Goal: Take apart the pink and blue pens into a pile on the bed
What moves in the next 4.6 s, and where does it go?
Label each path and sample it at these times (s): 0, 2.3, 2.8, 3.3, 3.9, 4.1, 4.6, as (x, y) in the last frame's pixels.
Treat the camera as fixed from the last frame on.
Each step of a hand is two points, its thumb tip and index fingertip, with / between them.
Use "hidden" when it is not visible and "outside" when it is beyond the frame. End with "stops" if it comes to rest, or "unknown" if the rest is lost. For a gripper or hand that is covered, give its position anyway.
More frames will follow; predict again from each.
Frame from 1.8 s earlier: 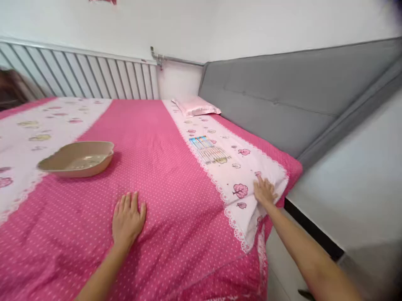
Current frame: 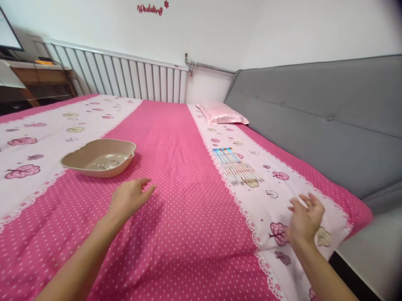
left hand: (154, 184)/(151, 181) (175, 142)/(177, 160) (184, 147)/(175, 123) (185, 150)/(179, 130) (187, 149)/(179, 130) (187, 149)/(180, 131) (185, 146)/(178, 125)
right hand: (292, 197)/(309, 193) (196, 142)/(197, 157) (192, 145)/(205, 127) (193, 146)/(203, 129) (191, 147)/(199, 130) (192, 148)/(199, 130) (190, 147)/(206, 128)

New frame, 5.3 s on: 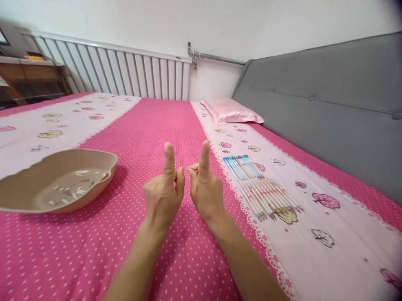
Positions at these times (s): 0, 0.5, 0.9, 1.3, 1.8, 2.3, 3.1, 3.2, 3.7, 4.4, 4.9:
left hand: (181, 172)/(169, 147) (182, 172)/(171, 147) (183, 172)/(172, 147) (182, 172)/(172, 148) (182, 172)/(171, 147) (182, 172)/(171, 147) (181, 172)/(170, 147) (181, 172)/(170, 147) (182, 172)/(170, 147) (182, 180)/(179, 168) (182, 185)/(180, 176)
right hand: (191, 172)/(208, 145) (190, 172)/(204, 146) (190, 172)/(203, 146) (191, 172)/(202, 145) (191, 172)/(205, 145) (190, 172)/(204, 145) (190, 172)/(205, 144) (190, 172)/(204, 144) (191, 172)/(202, 144) (233, 194)/(239, 179) (249, 199)/(260, 192)

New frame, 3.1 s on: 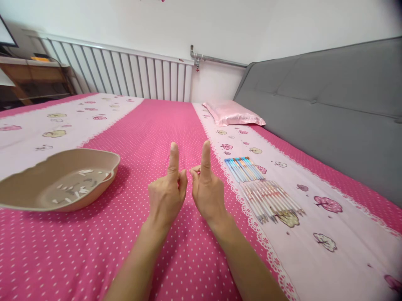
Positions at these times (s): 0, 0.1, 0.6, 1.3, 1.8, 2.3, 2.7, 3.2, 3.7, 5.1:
bunch of pink pens: (257, 202) (257, 202) (257, 202) (257, 202) (263, 197) (236, 201) (175, 190) (179, 180) (176, 181) (172, 181)
left hand: (184, 172)/(173, 147) (184, 172)/(174, 148) (184, 173)/(173, 148) (184, 180)/(181, 169) (183, 186)/(181, 177) (190, 189)/(187, 182) (189, 188)/(192, 187) (192, 193)/(188, 193) (192, 195)/(190, 195) (191, 193)/(193, 193)
right hand: (193, 173)/(208, 145) (193, 173)/(207, 145) (193, 173)/(205, 145) (234, 196)/(241, 180) (251, 201)/(262, 194) (220, 185)/(220, 181) (178, 182)/(179, 179) (193, 171)/(190, 172) (193, 174)/(194, 175) (187, 180)/(191, 174)

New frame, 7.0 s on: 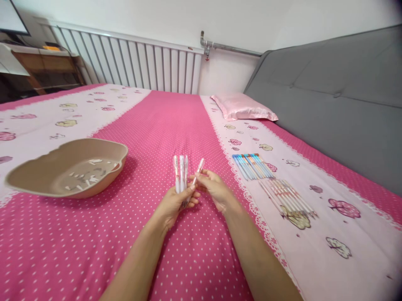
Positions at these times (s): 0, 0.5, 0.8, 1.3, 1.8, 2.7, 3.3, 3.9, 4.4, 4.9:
bunch of pink pens: (181, 176) (181, 176) (182, 176) (184, 177) (179, 176) (173, 175) (177, 176) (183, 174) (180, 175) (186, 175)
pink pen barrel: (199, 171) (199, 171) (199, 171) (216, 162) (206, 181) (204, 176) hidden hidden hidden hidden
white pen refill with dark tip: hidden hidden hidden (198, 183) (195, 178) (200, 184) (197, 192) stops
pale pink pen: hidden hidden hidden hidden hidden hidden (192, 175) (200, 172) (201, 175) (200, 178)
left hand: (195, 188)/(197, 187) (195, 188)/(198, 187) (196, 188)/(197, 188) (199, 190)/(199, 190) (196, 187)/(197, 186) (188, 182)/(189, 184) (193, 187)/(192, 186) (197, 185)/(192, 188) (196, 187)/(196, 189) (195, 188)/(199, 191)
right hand: (194, 175)/(196, 171) (195, 178)/(198, 170) (192, 175)/(196, 174) (212, 167)/(215, 165) (190, 179)/(192, 184) (199, 173)/(202, 180) (194, 173)/(193, 176) (193, 172)/(198, 174) (194, 175)/(197, 176) (199, 176)/(197, 174)

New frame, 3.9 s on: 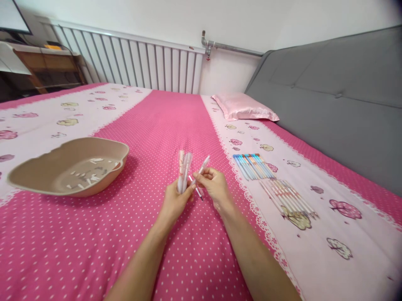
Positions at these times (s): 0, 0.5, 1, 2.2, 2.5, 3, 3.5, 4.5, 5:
bunch of pink pens: (183, 174) (181, 174) (187, 174) (188, 174) (192, 173) (188, 173) stops
left hand: (197, 185)/(193, 188) (197, 186)/(197, 189) (196, 188)/(200, 190) (197, 187)/(199, 188) (196, 188)/(202, 188) (199, 186)/(194, 187) (201, 188)/(196, 188) (194, 186)/(186, 193) (200, 189)/(196, 190)
right hand: (194, 172)/(199, 174) (195, 175)/(197, 175) (200, 175)/(198, 174) (198, 174)/(202, 174) (204, 174)/(202, 170) (198, 171)/(201, 171) (197, 174)/(202, 174) (199, 168)/(201, 173) (198, 173)/(200, 173)

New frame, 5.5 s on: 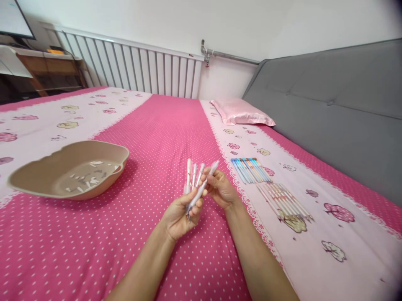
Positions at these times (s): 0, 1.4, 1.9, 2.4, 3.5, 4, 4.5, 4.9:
bunch of pink pens: (192, 178) (183, 178) (191, 179) (178, 176) (162, 172) (157, 172) stops
pale pink pen: (203, 187) (197, 183) (203, 186) (192, 169) (181, 186) (180, 186) (179, 184) (177, 183)
left hand: (196, 190)/(203, 193) (195, 189)/(199, 191) (196, 192)/(203, 194) (194, 183)/(195, 184) (184, 182)/(183, 181) (179, 178)/(176, 182) (177, 178)/(174, 181) (176, 177)/(174, 179)
right hand: (207, 176)/(203, 172) (195, 179)/(199, 182) (205, 181)/(199, 173) (190, 176)/(186, 181) (181, 196)/(178, 206) (173, 197)/(182, 186) (181, 198)/(186, 188) (179, 199)/(171, 191)

